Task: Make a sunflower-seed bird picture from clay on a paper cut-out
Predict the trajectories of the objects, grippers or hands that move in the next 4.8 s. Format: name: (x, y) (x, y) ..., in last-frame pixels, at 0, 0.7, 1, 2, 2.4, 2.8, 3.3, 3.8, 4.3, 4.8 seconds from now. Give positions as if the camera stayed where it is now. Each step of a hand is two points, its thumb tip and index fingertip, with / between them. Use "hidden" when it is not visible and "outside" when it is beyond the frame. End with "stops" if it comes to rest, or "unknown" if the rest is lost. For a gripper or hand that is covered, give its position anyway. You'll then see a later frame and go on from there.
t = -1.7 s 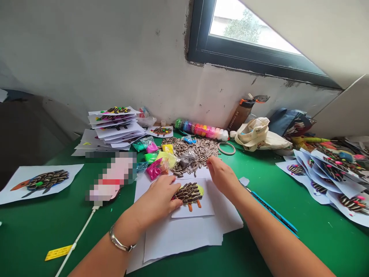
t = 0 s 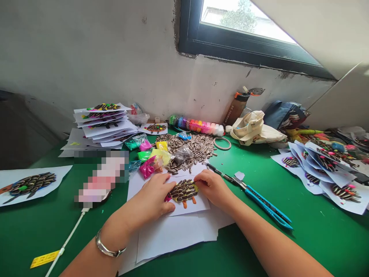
striped sunflower seed: hidden hidden hidden hidden (192, 163) (201, 182) (200, 182) (196, 184) stops
right hand: (199, 181)/(193, 184) (201, 181)/(198, 186) (200, 182)/(199, 186) (199, 164)/(193, 166) (197, 162)/(194, 165) (204, 178)/(202, 179) (203, 185)/(201, 181) (203, 184)/(197, 186) (200, 186)/(195, 190) (204, 186)/(201, 192)

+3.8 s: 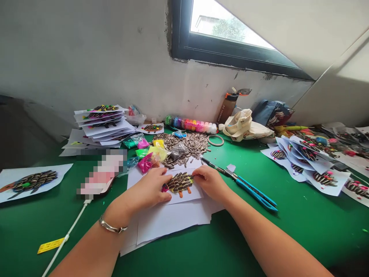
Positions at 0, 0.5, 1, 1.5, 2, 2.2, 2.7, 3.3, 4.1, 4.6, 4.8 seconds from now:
right hand: (197, 177)/(191, 178) (194, 178)/(189, 182) (198, 178)/(196, 184) (202, 169)/(198, 172) (193, 163)/(192, 166) (191, 161)/(190, 163) (200, 175)/(194, 176) (198, 177)/(192, 179) (199, 177)/(193, 180) stops

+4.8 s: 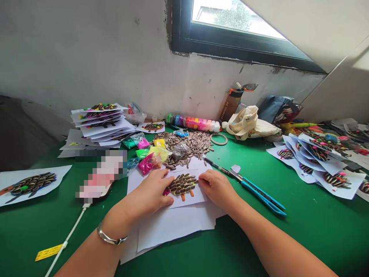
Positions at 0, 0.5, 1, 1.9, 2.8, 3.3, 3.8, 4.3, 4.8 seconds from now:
left hand: (171, 198)/(174, 185) (171, 198)/(174, 186) (170, 199)/(174, 186) (171, 198)/(175, 186) (171, 199)/(174, 188) (161, 171)/(166, 168) (152, 161)/(156, 166) (154, 163)/(158, 168) (159, 163)/(162, 169)
right hand: (202, 180)/(199, 184) (201, 179)/(202, 185) (201, 181)/(201, 185) (202, 181)/(198, 186) (201, 172)/(196, 171) (202, 172)/(196, 172) (202, 174)/(197, 174) (196, 154)/(193, 157) (186, 147)/(183, 146)

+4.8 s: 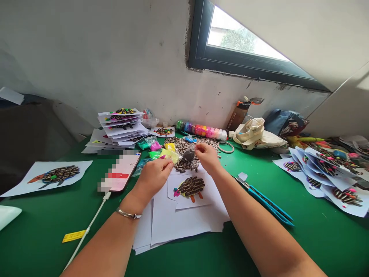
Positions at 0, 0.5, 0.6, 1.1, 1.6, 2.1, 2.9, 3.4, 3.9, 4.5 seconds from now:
small clear bag of dark clay: (189, 156) (188, 166) (188, 166) (186, 171) (184, 172) (186, 172) (183, 174) (184, 174) (183, 172) (182, 171)
left hand: (173, 163)/(174, 169) (191, 169)/(188, 167) (191, 169)/(188, 167) (190, 170)/(186, 169) (190, 173)/(187, 170) (188, 171)/(186, 169) (189, 172)/(186, 170) (191, 173)/(187, 171) (190, 169)/(185, 169) (191, 168)/(187, 169)
right hand: (196, 151)/(193, 150) (195, 169)/(199, 171) (198, 169)/(201, 170) (199, 165)/(201, 173) (196, 173)/(200, 177) (206, 163)/(205, 173) (197, 175)/(195, 178) (196, 173)/(198, 178) (197, 172)/(196, 170) (192, 176)/(188, 170)

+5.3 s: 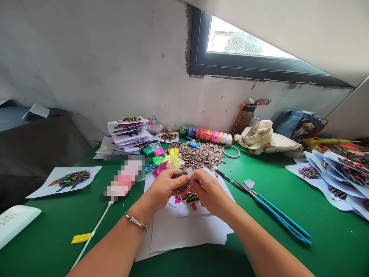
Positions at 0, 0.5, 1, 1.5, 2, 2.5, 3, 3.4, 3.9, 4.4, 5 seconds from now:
small clear bag of dark clay: (182, 182) (180, 178) (182, 178) (178, 172) (175, 169) stops
tiny piece of dark clay: hidden hidden hidden (202, 172) (202, 173) (205, 167) (206, 167) (205, 167) (204, 168) (201, 172) (199, 184)
left hand: (193, 177)/(189, 178) (191, 176)/(186, 177) (192, 177)/(186, 177) (185, 170)/(180, 170) (180, 167)/(177, 166) stops
right hand: (192, 182)/(194, 188) (191, 185)/(193, 186) (195, 186)/(200, 187) (200, 172)/(204, 175) (203, 171)/(204, 172) (205, 166)/(210, 172) (206, 165)/(208, 168) (204, 167)/(205, 174) (204, 170)/(204, 171) (203, 173)/(200, 174) (203, 185)/(200, 191)

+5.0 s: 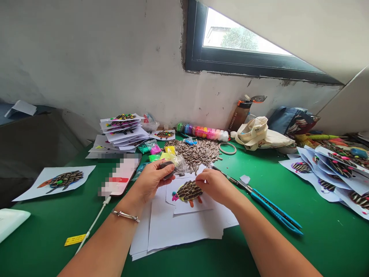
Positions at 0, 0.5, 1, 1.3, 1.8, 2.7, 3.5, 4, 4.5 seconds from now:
small clear bag of dark clay: (171, 167) (171, 167) (171, 167) (171, 167) (175, 171) (174, 169) (174, 169) (180, 175) (181, 174)
tiny piece of dark clay: (195, 181) (197, 182) (195, 185) (195, 183) (195, 170) (194, 184) (197, 169) hidden hidden
left hand: (177, 165)/(174, 164) (177, 165)/(174, 164) (177, 166)/(174, 165) (178, 165)/(174, 165) (180, 166)/(179, 168) (179, 166)/(176, 167) (179, 166)/(177, 167) (185, 170)/(182, 171) (185, 170)/(183, 171)
right hand: (200, 182)/(197, 188) (205, 184)/(200, 190) (203, 187)/(202, 201) (204, 187)/(202, 201) (201, 172)/(195, 171) (199, 186)/(201, 200) (200, 171)/(198, 172) (196, 170)/(195, 170) (197, 169)/(196, 172)

